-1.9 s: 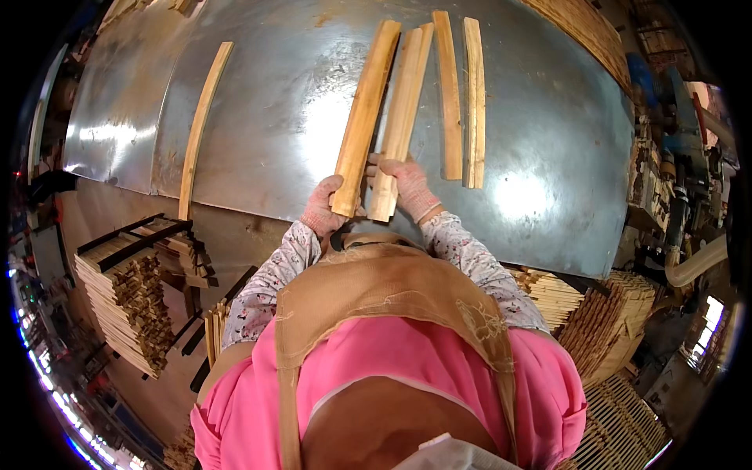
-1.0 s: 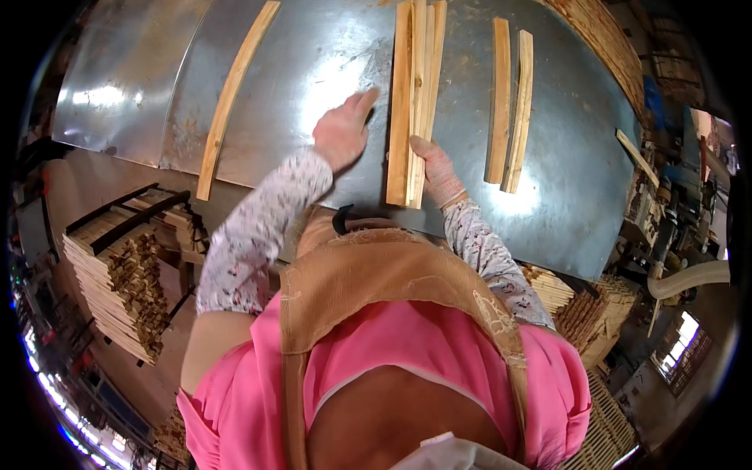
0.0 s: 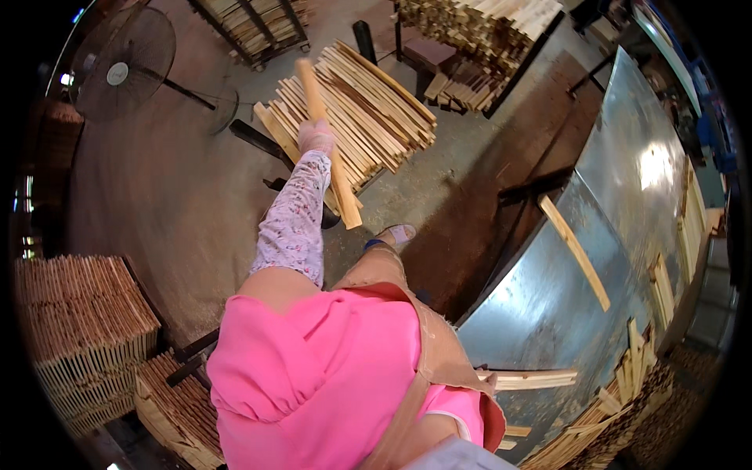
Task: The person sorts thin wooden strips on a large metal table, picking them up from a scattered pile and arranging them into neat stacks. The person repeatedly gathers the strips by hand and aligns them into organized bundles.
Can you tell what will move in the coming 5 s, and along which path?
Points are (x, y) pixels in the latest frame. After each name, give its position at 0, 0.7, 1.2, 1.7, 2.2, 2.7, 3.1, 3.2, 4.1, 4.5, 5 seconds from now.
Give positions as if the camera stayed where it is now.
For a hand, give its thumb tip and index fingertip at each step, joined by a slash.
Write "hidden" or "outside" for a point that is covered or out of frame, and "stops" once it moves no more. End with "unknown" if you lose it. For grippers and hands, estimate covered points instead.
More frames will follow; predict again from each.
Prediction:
orange-toned wooden strip: (327, 141) (298, 155) (313, 154) (288, 150) (295, 161) (297, 161) (293, 163) (297, 172) (284, 176) hidden hidden
bundle of pale wooden strips: (523, 380) hidden hidden hidden hidden hidden hidden hidden hidden (507, 377) (511, 358)
left hand: (322, 118)/(318, 128) (292, 148)/(290, 157) (311, 146)/(308, 155) (291, 146)/(276, 149) (293, 152)/(283, 159) (300, 156)/(289, 157) (293, 160)/(285, 163) (298, 167)/(295, 172) (277, 165)/(269, 160) (317, 123)/(313, 117) (482, 311)/(496, 294)

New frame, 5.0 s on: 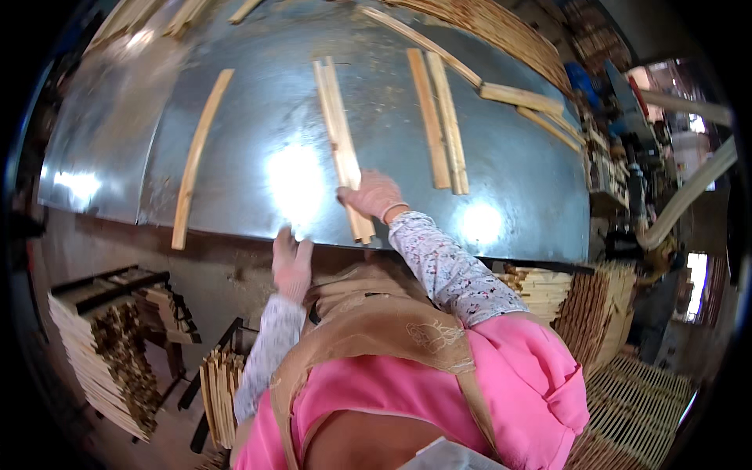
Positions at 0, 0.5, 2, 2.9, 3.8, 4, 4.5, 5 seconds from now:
bundle of pale wooden strips: (342, 147) (333, 150) (348, 135) (348, 135) (365, 134) (356, 135) (361, 137) (376, 135)
tan wooden strip: (429, 117) (409, 123) (276, 135) (232, 122) (243, 149) stops
pale wooden strip: (449, 122) (449, 122) (414, 127) (239, 129) (243, 156) stops
long curved wooden strip: (195, 155) (195, 155) (195, 155) (226, 123) (243, 143) stops
curved wooden strip: hidden hidden hidden hidden hidden hidden (534, 186) (523, 123)
pale knotty wooden strip: hidden hidden hidden hidden (549, 83) (549, 83) (540, 171) (542, 149)
golden wooden strip: hidden hidden hidden hidden (539, 94) (539, 94) (540, 178) (544, 151)
left hand: (306, 240)/(285, 227) (358, 181)/(335, 149) (282, 178)/(272, 182) (242, 199)/(215, 178) (387, 169)/(361, 140) (378, 171)/(352, 140) (375, 166)/(352, 137) (394, 161)/(364, 133)
right hand: (344, 194)/(358, 180) (406, 175)/(416, 160) (432, 145)/(423, 144) (240, 148)/(237, 147) (403, 189)/(392, 174) (478, 90)/(482, 86) (516, 217)/(520, 211) (520, 175)/(529, 166)

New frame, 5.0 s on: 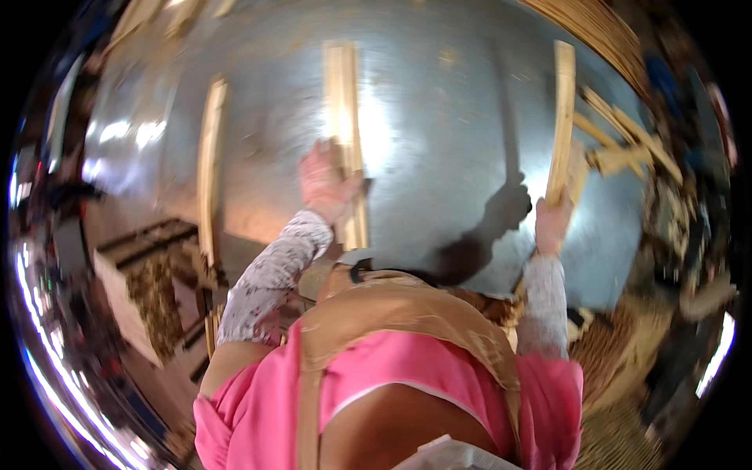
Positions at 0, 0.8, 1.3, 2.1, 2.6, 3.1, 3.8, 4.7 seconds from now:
bundle of pale wooden strips: (345, 141) (350, 151) (350, 151) (352, 146) (338, 119) (338, 119) (338, 119) (402, 127)
curved wooden strip: (563, 129) (222, 155) (233, 185) stops
pale knotty wooden strip: (573, 176) (561, 214) (514, 228) (354, 173) hidden hidden hidden hidden
golden wooden strip: (578, 179) (568, 220) (529, 222) (433, 167) (584, 335) (545, 338) hidden hidden
left hand: (364, 172)/(332, 140) (220, 205)/(196, 195) (495, 218)/(488, 214) (373, 185)/(344, 149) (360, 168)/(340, 133) (388, 169)/(382, 131) (417, 200)/(398, 161) (429, 184)/(404, 148)
right hand: (545, 198)/(560, 188) (527, 258)/(557, 259) (506, 246)/(494, 247) (441, 201)/(432, 195) (553, 330)/(552, 326) (524, 328)/(520, 329) (594, 167)/(608, 146) (517, 68)/(523, 47)

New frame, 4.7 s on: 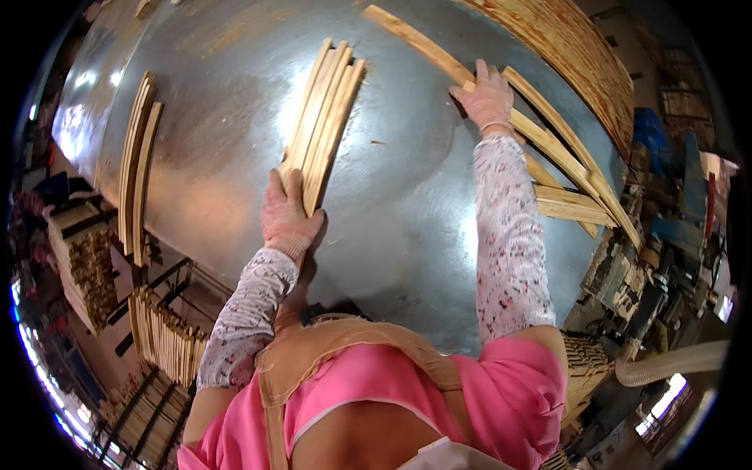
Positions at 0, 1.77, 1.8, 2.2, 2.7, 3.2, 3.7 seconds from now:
bundle of pale wooden strips: (315, 141) (306, 165) (306, 165) (306, 165) (306, 165) (325, 174) (319, 184)
long yellowish wooden strip: hidden (536, 154) (530, 154) (460, 174) (328, 179) (270, 168) (321, 137)
tan wooden strip: hidden (548, 141) (547, 141) (433, 217) (352, 189) (344, 185) (339, 190)
left hand: (317, 212)/(295, 171) (311, 204)/(290, 170) (311, 204)/(290, 170) (410, 230)/(398, 202) (325, 174)/(332, 165) (258, 157)/(275, 142) (311, 142)/(326, 135)
right hand: (455, 90)/(471, 67) (527, 154)/(538, 122) (526, 155)/(536, 123) (462, 155)/(458, 153) (351, 188)/(364, 171) (353, 185)/(362, 172) (341, 191)/(343, 176)

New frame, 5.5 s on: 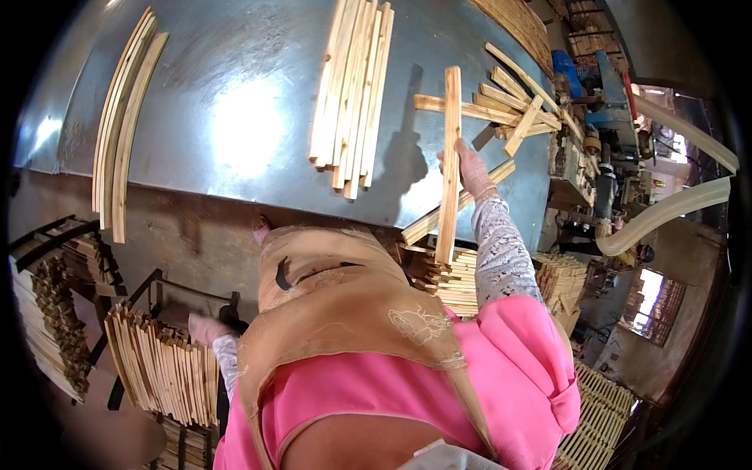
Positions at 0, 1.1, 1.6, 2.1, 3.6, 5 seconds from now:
bundle of pale wooden strips: (355, 94) (355, 94) (355, 94) (351, 102) (353, 78) (353, 78)
tan knotty wooden strip: (450, 164) (326, 65) (326, 65) (326, 65) hidden hidden
long broad wooden strip: (461, 202) (435, 121) (273, 80) (288, 103) (389, 95) (417, 84)
short wooden strip: (470, 110) (474, 111) (446, 109) (378, 107) hidden hidden
narrow pale wooden strip: hidden hidden hidden hidden (509, 78) (434, 106)
left hand: (196, 313)/(196, 315) (460, 133)/(442, 131) (276, 86)/(270, 89) (293, 95)/(295, 101) (400, 160)/(382, 150) (435, 115)/(399, 92)
right hand: (451, 145)/(447, 147) (455, 112)/(461, 95) (440, 98)/(439, 93) (376, 86)/(388, 90) (500, 75)/(497, 56) (434, 57)/(429, 61)

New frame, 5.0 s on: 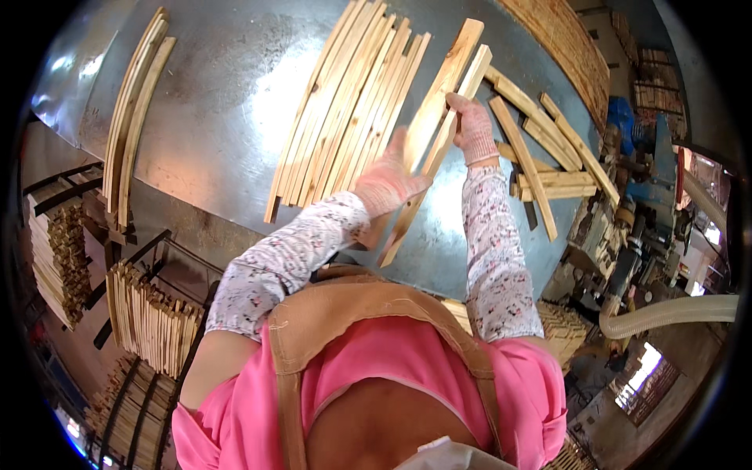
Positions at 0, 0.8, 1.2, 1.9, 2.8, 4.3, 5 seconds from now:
bundle of pale wooden strips: (347, 115) (348, 130) (351, 124) (274, 115) (240, 120) stops
curved wooden strip: (137, 129) (137, 129) (125, 120) hidden hidden hidden hidden
long broad wooden strip: (425, 123) (160, 115) (142, 126) hidden hidden hidden hidden
narrow pale wooden strip: (438, 153) (398, 147) (404, 144) (319, 143) hidden hidden hidden
golden knotty wooden strip: hidden hidden hidden (524, 67) (458, 135) (279, 114) (261, 101)
light wooden strip: hidden hidden hidden hidden (539, 107) (378, 127) (297, 133)
flat knotty wooden strip: hidden hidden hidden hidden (563, 145) (361, 104) (364, 157)
left hand: (424, 172)/(397, 133) (154, 149)/(147, 153) (139, 150)/(132, 151) (169, 138)/(149, 117) (416, 147)/(410, 149) (270, 95)/(278, 89) (249, 87)/(258, 78)
right hand: (449, 95)/(446, 97) (407, 97)/(425, 94) (409, 96)/(425, 100) (308, 94)/(337, 89) (488, 95)/(493, 82) (361, 111)/(384, 81) (303, 113)/(321, 109)

